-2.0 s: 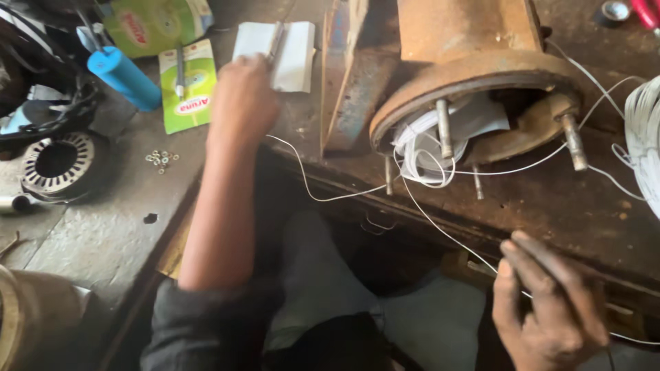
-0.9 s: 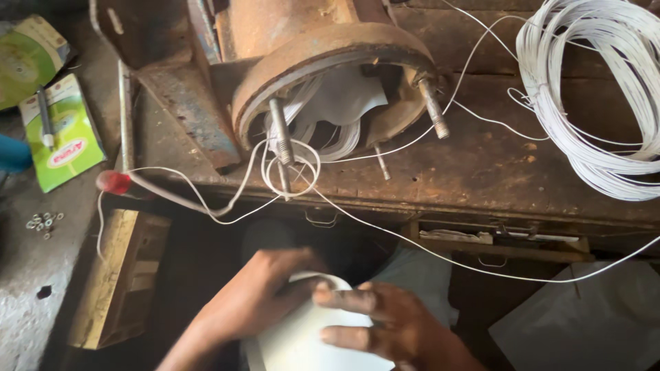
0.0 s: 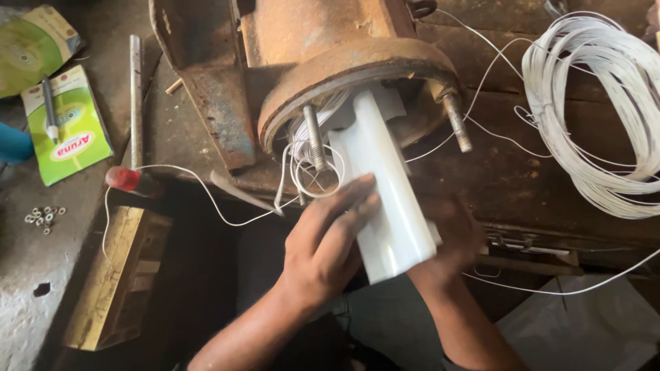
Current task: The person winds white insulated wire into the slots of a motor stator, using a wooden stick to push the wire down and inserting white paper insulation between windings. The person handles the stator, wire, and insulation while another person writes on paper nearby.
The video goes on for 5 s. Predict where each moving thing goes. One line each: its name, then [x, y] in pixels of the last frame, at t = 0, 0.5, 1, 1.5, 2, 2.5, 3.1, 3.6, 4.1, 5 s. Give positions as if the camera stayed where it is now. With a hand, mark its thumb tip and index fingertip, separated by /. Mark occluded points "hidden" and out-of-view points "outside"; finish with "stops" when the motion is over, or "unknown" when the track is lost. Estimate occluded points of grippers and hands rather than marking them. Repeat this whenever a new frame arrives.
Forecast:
white insulation paper sheet: [379, 191] [382, 155] [372, 152] [379, 151] [382, 153] [382, 151] [377, 141] [367, 117] [356, 103] [364, 105]
left hand: [365, 225]/[372, 201] [340, 194]/[351, 156] [333, 201]/[338, 152] [335, 196]/[332, 160] [331, 191]/[333, 155] [335, 179]/[334, 144] [342, 203]/[330, 133] [343, 201]/[337, 143] [337, 246]/[337, 225] [361, 235]/[353, 173]
right hand: [392, 222]/[416, 202] [391, 164]/[413, 154] [387, 156]/[407, 146] [394, 147]/[411, 141] [406, 145]/[415, 133] [404, 146]/[415, 132] [404, 147]/[412, 116] [399, 172]/[363, 137] [358, 153]/[341, 125] [386, 177]/[385, 128]

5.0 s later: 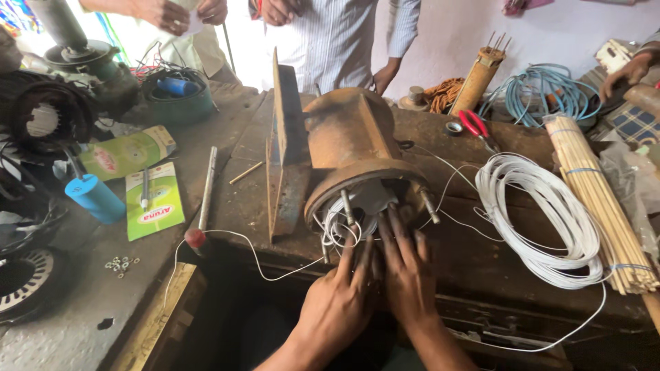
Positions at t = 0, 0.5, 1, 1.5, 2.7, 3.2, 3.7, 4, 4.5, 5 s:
small coil of white wire: hidden hidden hidden hidden hidden outside outside outside outside [528, 193]
left hand: [369, 290]/[365, 242] [367, 274]/[355, 227] [371, 335]/[385, 308] [394, 359]/[410, 338] [375, 330]/[395, 307] [408, 368]/[426, 362] [375, 349]/[386, 341] [371, 361]/[383, 353] outside outside
right hand: [386, 250]/[385, 215] [380, 232]/[392, 204] [501, 248]/[506, 244] [529, 258]/[548, 245] [512, 360]/[524, 336] outside outside outside outside [501, 222]/[514, 223]

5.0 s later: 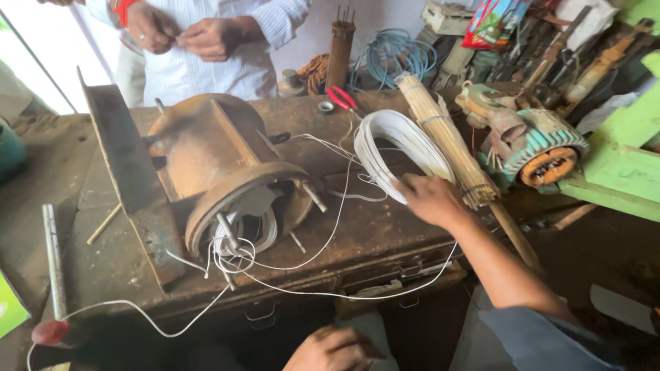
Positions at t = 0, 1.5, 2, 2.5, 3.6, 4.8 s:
small coil of white wire: [405, 157] hidden hidden hidden [393, 356] [387, 351]

